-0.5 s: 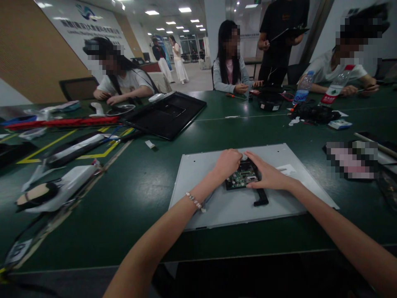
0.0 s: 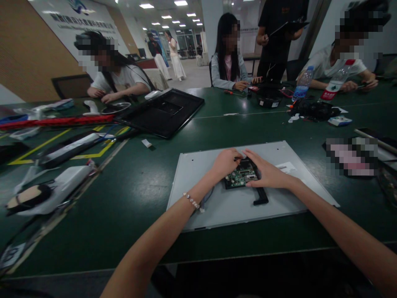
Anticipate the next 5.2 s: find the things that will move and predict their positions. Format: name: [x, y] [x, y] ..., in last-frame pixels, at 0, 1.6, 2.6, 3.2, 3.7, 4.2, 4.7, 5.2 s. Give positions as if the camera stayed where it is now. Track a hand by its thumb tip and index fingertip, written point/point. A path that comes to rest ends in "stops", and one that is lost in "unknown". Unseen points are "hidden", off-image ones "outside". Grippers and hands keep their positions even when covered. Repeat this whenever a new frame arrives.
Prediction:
long white tape strip: [147, 143] [147, 145] [174, 126] [189, 162] [203, 197] [208, 189] stops
gray cable bundle: [209, 195] [209, 195] [209, 195] [209, 195] [208, 193] [207, 196] [211, 193] [214, 183]
left hand: [238, 159]/[244, 160] [148, 146]/[147, 143] [170, 131]/[177, 127] [219, 189]/[224, 184] [209, 203]/[205, 186] [206, 205]/[208, 189] [208, 207]/[214, 190] [209, 207]/[216, 190]
right hand: [247, 185]/[243, 151] [251, 168]/[244, 151] [252, 166]/[247, 150] [226, 185]/[218, 179] [230, 177]/[224, 179] [219, 188]/[213, 190] [221, 197]/[215, 201] [218, 206]/[213, 208]

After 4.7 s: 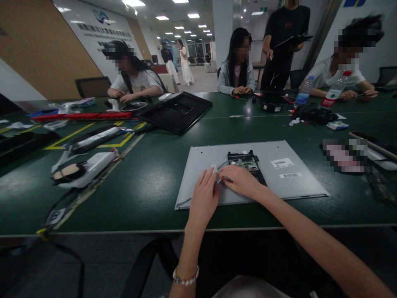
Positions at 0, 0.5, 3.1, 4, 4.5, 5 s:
gray flat display panel: [244, 173] [244, 173] [244, 173] [207, 169] [185, 164] [178, 164]
green circuit board in black bracket: [245, 165] [245, 165] [245, 165] [204, 163] [181, 159] [174, 159]
long white tape strip: [216, 171] [217, 170] [146, 153] stops
gray cable bundle: [217, 176] [220, 168] [143, 160] stops
left hand: [214, 187]/[220, 174] [215, 188]/[221, 175] [179, 189]/[170, 176] [181, 190]/[172, 180] [182, 190]/[173, 180] [184, 191]/[175, 180]
right hand: [225, 180]/[220, 182] [223, 186]/[218, 187] [298, 166]/[297, 152] [246, 180]/[242, 166] [216, 176]/[217, 163] [207, 174]/[209, 162]

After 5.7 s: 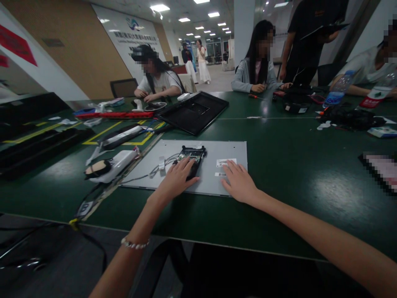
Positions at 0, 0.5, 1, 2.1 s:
green circuit board in black bracket: [190, 161] [182, 151] stops
long white tape strip: [162, 165] [162, 165] [158, 160] [186, 132]
left hand: [198, 177]/[195, 161] [194, 161]/[189, 148] [160, 161]/[158, 157] [185, 138]/[187, 134]

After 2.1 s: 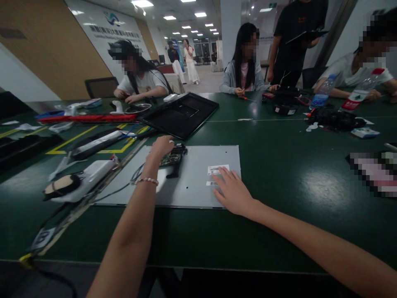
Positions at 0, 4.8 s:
gray flat display panel: [181, 175] [246, 184]
right hand: [214, 190]/[212, 176] [282, 164]/[283, 156]

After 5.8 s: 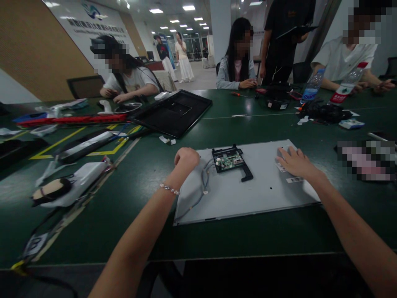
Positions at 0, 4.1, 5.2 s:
left hand: [194, 162]/[190, 164] [216, 137]/[217, 132] [222, 165]/[213, 144]
right hand: [278, 158]/[279, 149] [299, 134]/[289, 115] [265, 172]/[262, 158]

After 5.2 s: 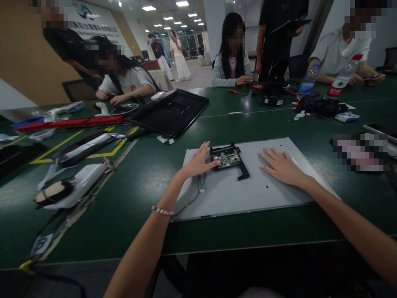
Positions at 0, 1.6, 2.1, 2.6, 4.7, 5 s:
green circuit board in black bracket: [226, 158] [246, 171] stops
short white tape strip: [171, 141] [171, 141] hidden hidden [247, 155] [247, 155]
right hand: [262, 167]/[259, 154] [256, 179]/[251, 153] [256, 174]/[252, 150] [256, 177]/[252, 150] stops

